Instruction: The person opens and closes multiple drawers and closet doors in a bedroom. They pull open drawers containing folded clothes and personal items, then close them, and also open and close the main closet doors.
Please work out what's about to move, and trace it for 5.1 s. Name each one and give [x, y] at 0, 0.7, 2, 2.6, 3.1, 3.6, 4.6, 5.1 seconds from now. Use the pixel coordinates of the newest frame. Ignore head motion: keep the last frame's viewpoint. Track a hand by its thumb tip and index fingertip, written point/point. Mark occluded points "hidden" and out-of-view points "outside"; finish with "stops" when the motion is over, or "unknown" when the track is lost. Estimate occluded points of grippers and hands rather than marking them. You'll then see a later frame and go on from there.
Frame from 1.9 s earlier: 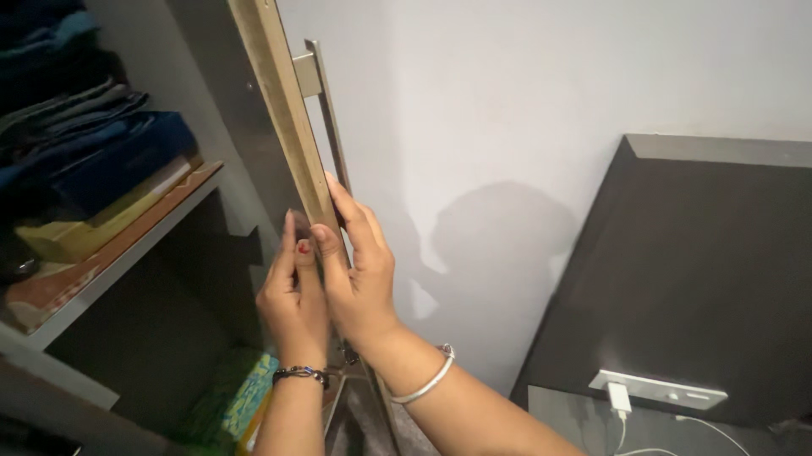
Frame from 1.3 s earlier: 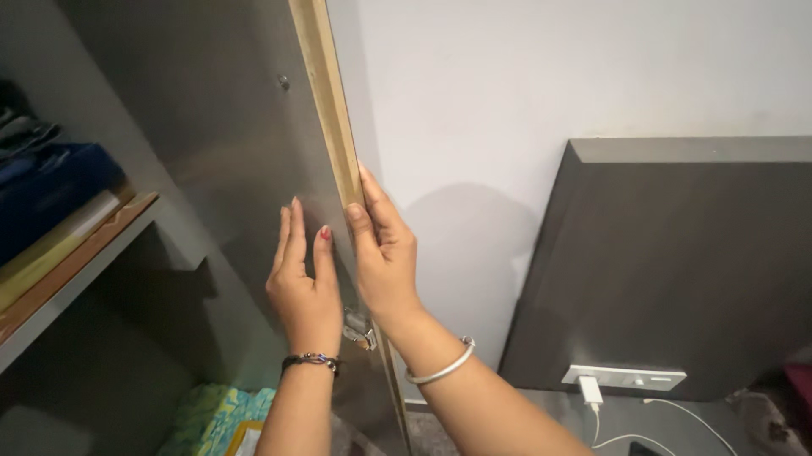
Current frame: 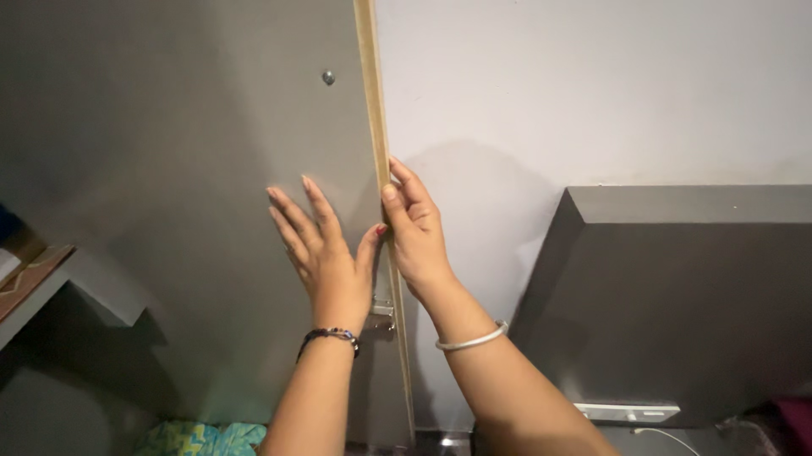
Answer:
grey wardrobe door with lock: [228, 215] [245, 210] [285, 193] stops
left hand: [380, 229]/[303, 180] [399, 221]/[328, 170] outside outside outside outside outside outside
right hand: [387, 191]/[384, 161] [406, 181]/[404, 153] outside/[11, 267] outside outside outside outside outside

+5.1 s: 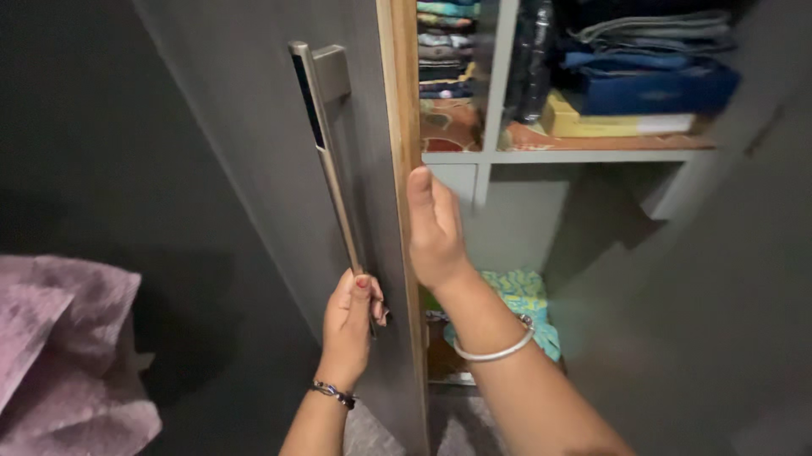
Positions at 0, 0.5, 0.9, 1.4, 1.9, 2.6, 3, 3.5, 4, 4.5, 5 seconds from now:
grey wardrobe door with long handle: [311, 190] [285, 236] [223, 271] [198, 281] [164, 305] [137, 321] [150, 326] [153, 331] [111, 308] stops
left hand: [362, 275]/[377, 293] [298, 309]/[326, 320] [218, 363]/[248, 339] [140, 420]/[148, 399] outside outside outside outside [114, 409]/[109, 430] [243, 220]/[238, 240] [303, 147]/[290, 154]
right hand: [422, 168]/[391, 195] [324, 228]/[324, 162] [196, 324]/[213, 220] [81, 401]/[104, 273] outside outside outside outside [164, 359]/[178, 263] [303, 205]/[323, 142] [355, 123]/[371, 98]

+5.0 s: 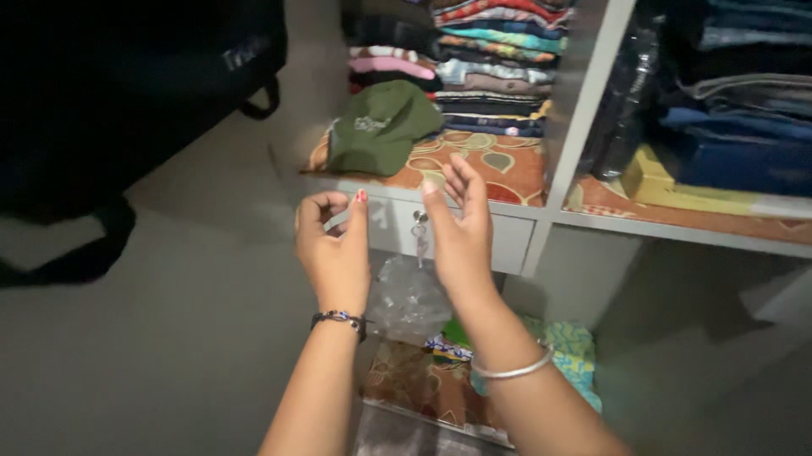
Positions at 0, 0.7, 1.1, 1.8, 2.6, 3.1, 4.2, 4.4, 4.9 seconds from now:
grey wooden drawer with key: [425, 231] [425, 231] [425, 231] [425, 231] [431, 277] [433, 284] [442, 298] [449, 291] [457, 290]
left hand: [360, 197]/[343, 201] [416, 195]/[390, 190] [412, 228]/[412, 236] [395, 247]/[392, 276] [389, 267]/[399, 280] [393, 275]/[406, 291] [411, 295]/[409, 312] [416, 293]/[366, 302] [431, 279]/[420, 264]
right hand: [427, 182]/[453, 151] [494, 190]/[494, 187] [504, 233]/[499, 234] [512, 257]/[498, 274] [489, 283]/[477, 298] [494, 291]/[485, 303] [520, 323]/[509, 341] [491, 324]/[483, 339] [489, 283]/[489, 261]

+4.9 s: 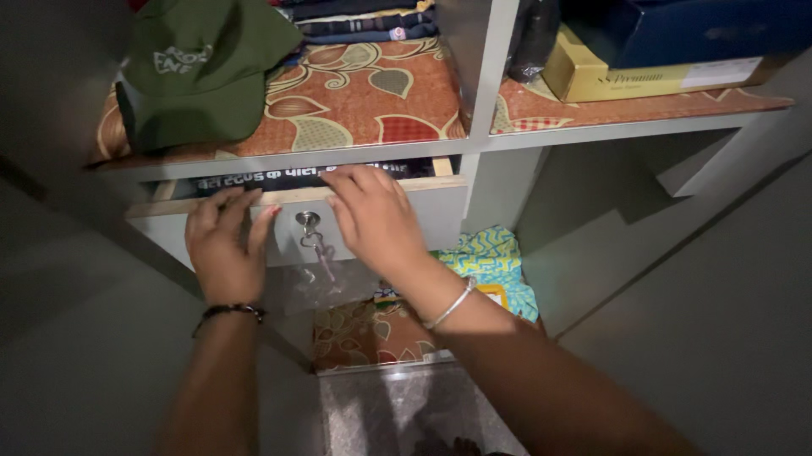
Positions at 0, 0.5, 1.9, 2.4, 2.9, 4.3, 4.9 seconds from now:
grey wooden drawer with key: [304, 215] [301, 205] [268, 180] [279, 187] [278, 187] [235, 187] [253, 197]
left hand: [272, 209]/[255, 193] [277, 203]/[250, 179] [252, 193]/[222, 168] [257, 195]/[232, 172] [258, 204]/[232, 180] [220, 235]/[186, 207] [238, 248]/[210, 219]
right hand: [330, 200]/[324, 174] [326, 196]/[320, 174] [287, 182]/[285, 163] [297, 188]/[296, 171] [296, 196]/[296, 177] [256, 221]/[271, 202] [270, 238]/[283, 217]

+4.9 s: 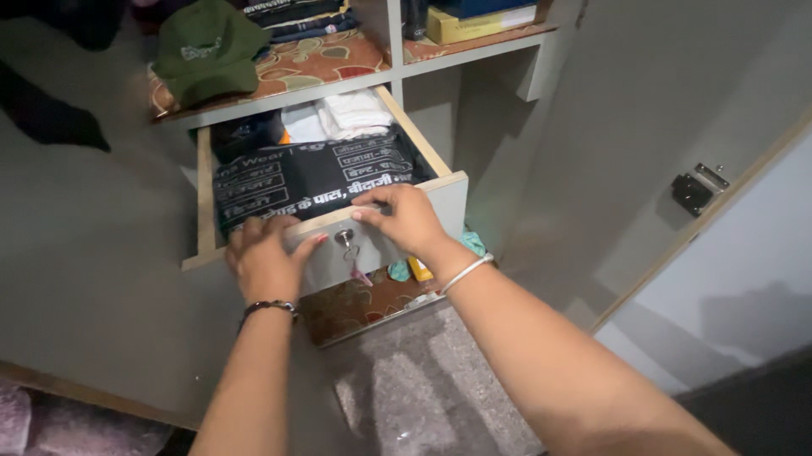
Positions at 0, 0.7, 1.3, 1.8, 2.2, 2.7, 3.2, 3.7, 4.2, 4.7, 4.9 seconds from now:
grey wooden drawer with key: [325, 200] [341, 204] [359, 205] [374, 208] [380, 211] [385, 210] [397, 209] [430, 196] [438, 203] stops
left hand: [323, 241]/[294, 226] [340, 249]/[307, 235] [361, 255]/[328, 241] [379, 260]/[345, 247] [381, 262]/[353, 249] [387, 262]/[358, 248] [404, 260]/[376, 246] [432, 260]/[424, 238] [447, 269]/[424, 238] [459, 282]/[430, 241] [480, 293]/[441, 247]
right hand: [354, 217]/[356, 203] [377, 223]/[376, 211] [399, 228]/[398, 216] [419, 233]/[417, 220] [425, 233]/[420, 221] [430, 234]/[426, 222] [449, 232]/[444, 222] [488, 220]/[480, 211] [492, 244]/[490, 214] [532, 292]/[548, 250] [579, 326]/[609, 283]

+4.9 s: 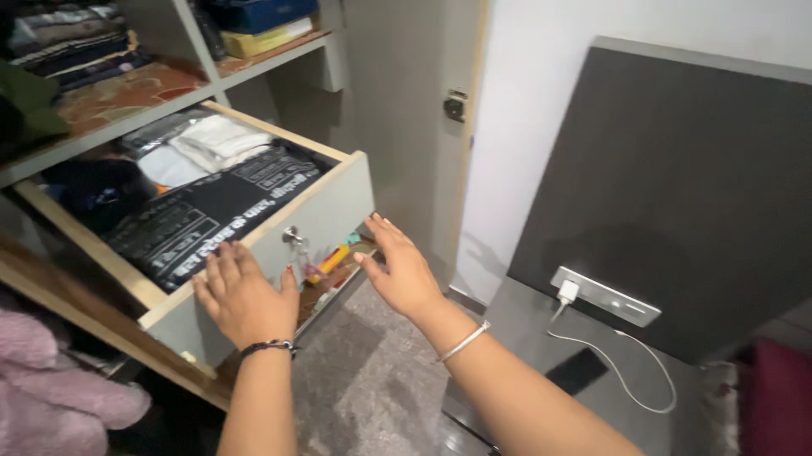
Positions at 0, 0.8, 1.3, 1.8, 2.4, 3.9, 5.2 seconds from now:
left hand: [286, 270]/[234, 244] [520, 295]/[485, 255] [607, 317]/[581, 272] [587, 355]/[568, 304] [613, 396]/[597, 341] [580, 390]/[578, 361] outside
right hand: [360, 257]/[370, 219] [563, 284]/[586, 247] [656, 304]/[685, 269] [624, 345]/[656, 320] [654, 389]/[685, 365] [613, 401]/[622, 389] outside

